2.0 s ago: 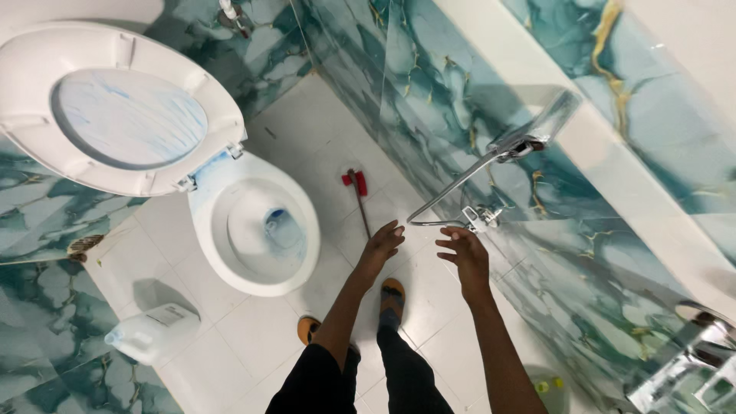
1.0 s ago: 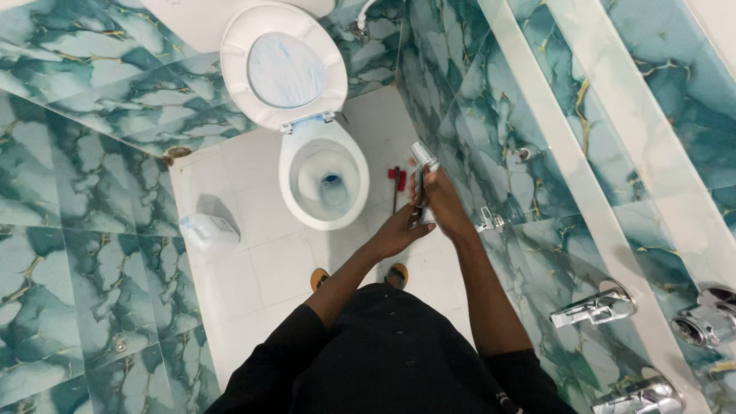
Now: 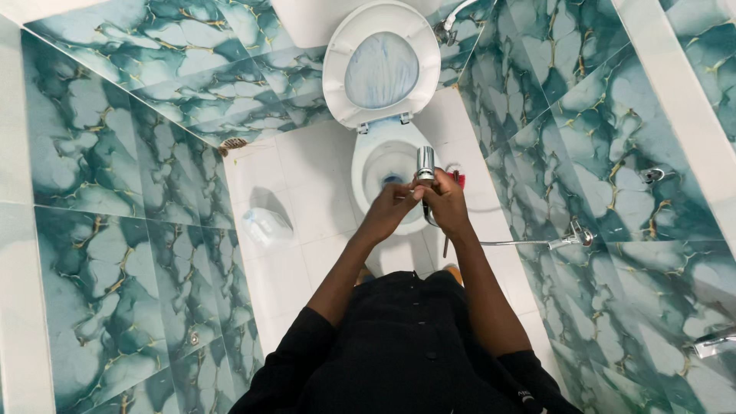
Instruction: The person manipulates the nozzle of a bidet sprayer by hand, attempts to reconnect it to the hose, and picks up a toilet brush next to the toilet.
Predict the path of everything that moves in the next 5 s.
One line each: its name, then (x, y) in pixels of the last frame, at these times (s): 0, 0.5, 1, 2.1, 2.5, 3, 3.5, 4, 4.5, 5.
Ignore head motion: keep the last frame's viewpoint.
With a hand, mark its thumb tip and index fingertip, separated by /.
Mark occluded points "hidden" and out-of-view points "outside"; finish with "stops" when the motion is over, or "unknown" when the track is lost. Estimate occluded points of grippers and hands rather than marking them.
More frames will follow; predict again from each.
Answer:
chrome bidet sprayer with hose: (425, 175) (403, 165) (404, 166) (526, 272) (545, 286) (513, 274) (489, 274) (475, 271) (472, 273) (448, 272)
small chrome lever tap: (573, 236) (573, 236) (573, 236) (573, 236) (573, 236) (577, 253) (562, 251) (560, 253) (562, 251) (565, 255)
left hand: (417, 194)/(406, 189) (407, 168)/(409, 159) (413, 169)/(411, 159) (576, 286)/(564, 272) (594, 298)/(578, 285) (553, 276)/(535, 265) (521, 271)/(507, 262) (507, 269)/(492, 263) (504, 271)/(491, 266) (481, 273)/(468, 279)
right hand: (416, 186)/(416, 176) (400, 171)/(395, 167) (404, 179)/(401, 166) (559, 299)/(567, 276) (586, 303)/(586, 289) (572, 257)/(591, 242) (554, 257)/(551, 255) (559, 258)/(556, 256) (548, 256)/(553, 241) (471, 296)/(470, 275)

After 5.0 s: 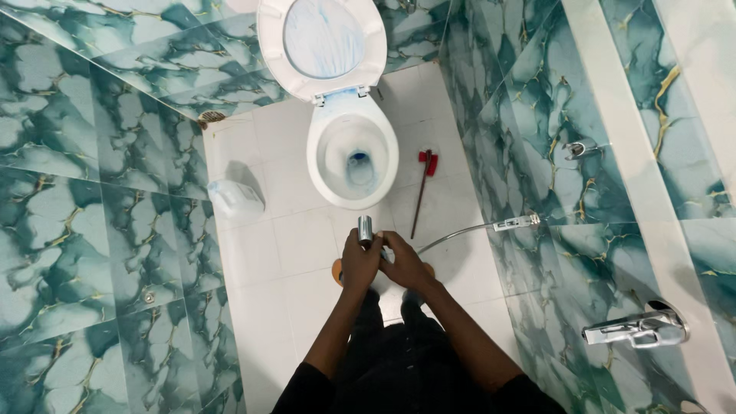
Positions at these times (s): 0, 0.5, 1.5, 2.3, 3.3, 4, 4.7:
chrome bidet sprayer with hose: (366, 236) (332, 214) (293, 165) (415, 231) (462, 240) (463, 245) (422, 234)
left hand: (381, 233)/(371, 240) (334, 228)/(338, 215) (302, 176)/(307, 175) (429, 244)/(425, 227) (476, 252)/(465, 235) (477, 258)/(466, 239) (439, 246)/(429, 219)
right hand: (373, 258)/(375, 236) (333, 229)/(330, 222) (299, 179)/(296, 176) (444, 236)/(443, 230) (528, 245)/(534, 237) (506, 263)/(518, 266) (418, 250)/(423, 225)

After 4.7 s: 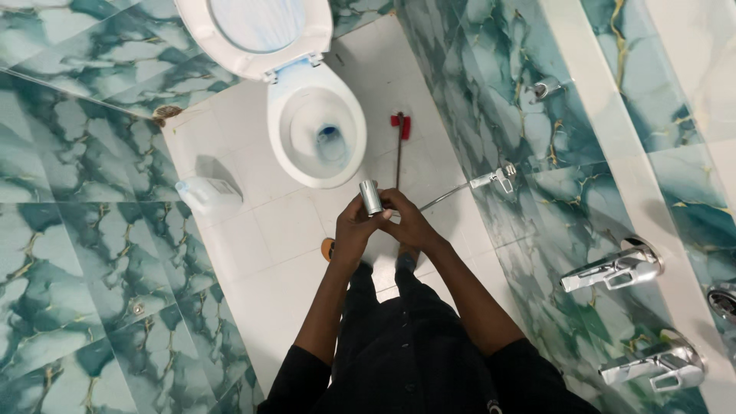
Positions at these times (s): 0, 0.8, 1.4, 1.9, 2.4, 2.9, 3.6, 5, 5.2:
chrome bidet sprayer with hose: (371, 204) (293, 199) (292, 180) (292, 185) (340, 190) (428, 199) (415, 202) (364, 188) (323, 196)
small chrome lever tap: (496, 177) (496, 177) (496, 177) (496, 177) (496, 177) (496, 182) (498, 183) (478, 166) (478, 166)
left hand: (388, 214)/(376, 187) (306, 208)/(303, 189) (300, 190)/(304, 175) (308, 199)/(301, 172) (350, 205)/(345, 177) (441, 212)/(431, 190) (429, 212)/(418, 193) (380, 196)/(366, 177) (336, 207)/(329, 188)
right hand: (372, 221)/(373, 194) (301, 212)/(304, 203) (301, 203)/(303, 192) (299, 201)/(307, 191) (342, 213)/(340, 184) (480, 190)/(497, 182) (474, 174)/(470, 178) (383, 192)/(380, 184) (333, 210)/(330, 199)

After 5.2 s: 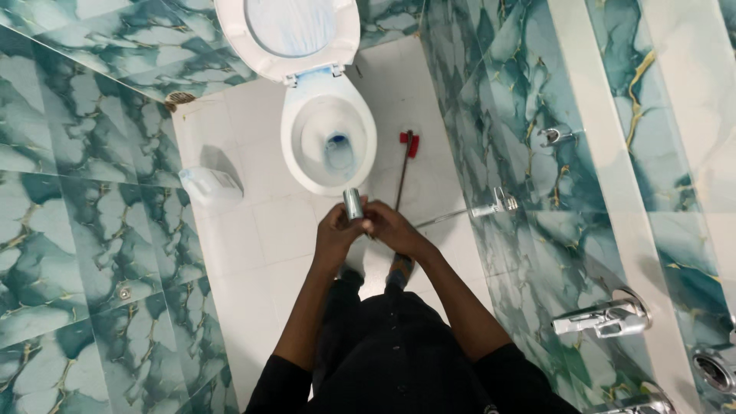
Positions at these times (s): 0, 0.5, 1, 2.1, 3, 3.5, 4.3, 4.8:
chrome bidet sprayer with hose: (354, 210) (263, 150) (215, 92) (271, 129) (236, 58) (226, 24) (227, 28) (221, 34)
left hand: (368, 224)/(362, 204) (270, 157)/(272, 147) (219, 96)/(229, 98) (277, 124)/(285, 137) (251, 73)/(252, 65) (243, 36)/(242, 33) (243, 39)/(242, 38) (243, 40)/(240, 39)
right hand: (362, 226)/(358, 213) (277, 167)/(278, 168) (232, 111)/(229, 114) (281, 133)/(285, 155) (243, 63)/(240, 80) (237, 31)/(236, 54) (233, 29)/(233, 52) (227, 33)/(231, 55)

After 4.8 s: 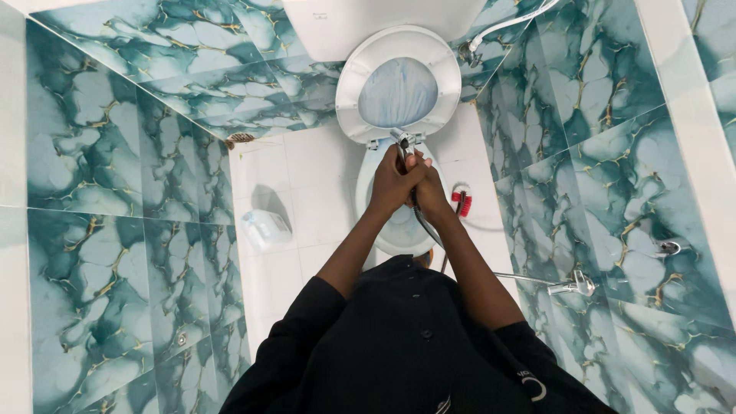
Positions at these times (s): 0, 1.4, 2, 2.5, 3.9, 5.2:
chrome bidet sprayer with hose: (403, 152) (402, 148) (401, 146) (404, 145) (419, 145) (436, 127)
left hand: (428, 165)/(415, 157) (426, 162)/(415, 151) (426, 166)/(415, 155) (419, 153)/(414, 159) (432, 144)/(422, 157) (446, 122)/(440, 138)
right hand: (413, 155)/(401, 167) (409, 158)/(401, 175) (407, 158)/(399, 169) (416, 156)/(400, 166) (425, 153)/(411, 166) (442, 135)/(433, 153)

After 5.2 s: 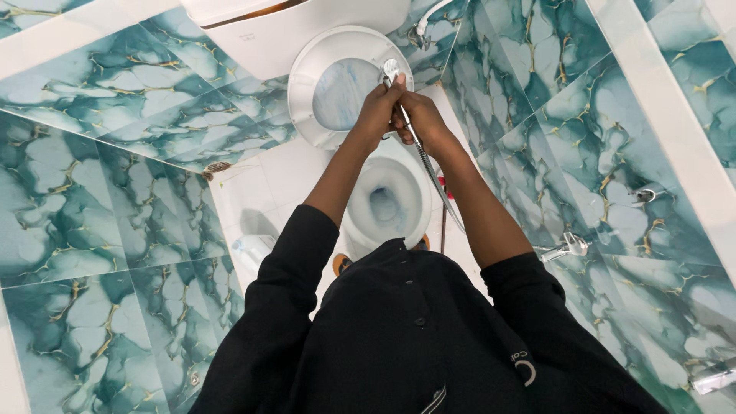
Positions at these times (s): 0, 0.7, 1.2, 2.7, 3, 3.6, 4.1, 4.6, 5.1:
chrome bidet sprayer with hose: (393, 85) (388, 86) (380, 86) (385, 100) (385, 105) (383, 115) (390, 120) (388, 130) (386, 127)
left hand: (401, 78)/(402, 99) (394, 80)/(396, 96) (386, 83)/(389, 98) (394, 97)/(395, 112) (393, 101)/(396, 116) (398, 113)/(394, 125) (401, 114)/(404, 114) (396, 123)/(404, 131) (395, 119)/(404, 129)
right hand: (400, 91)/(396, 111) (392, 92)/(390, 111) (386, 92)/(384, 113) (393, 106)/(386, 121) (396, 107)/(388, 126) (391, 125)/(384, 138) (407, 126)/(404, 124) (444, 15)/outside (440, 17)/outside

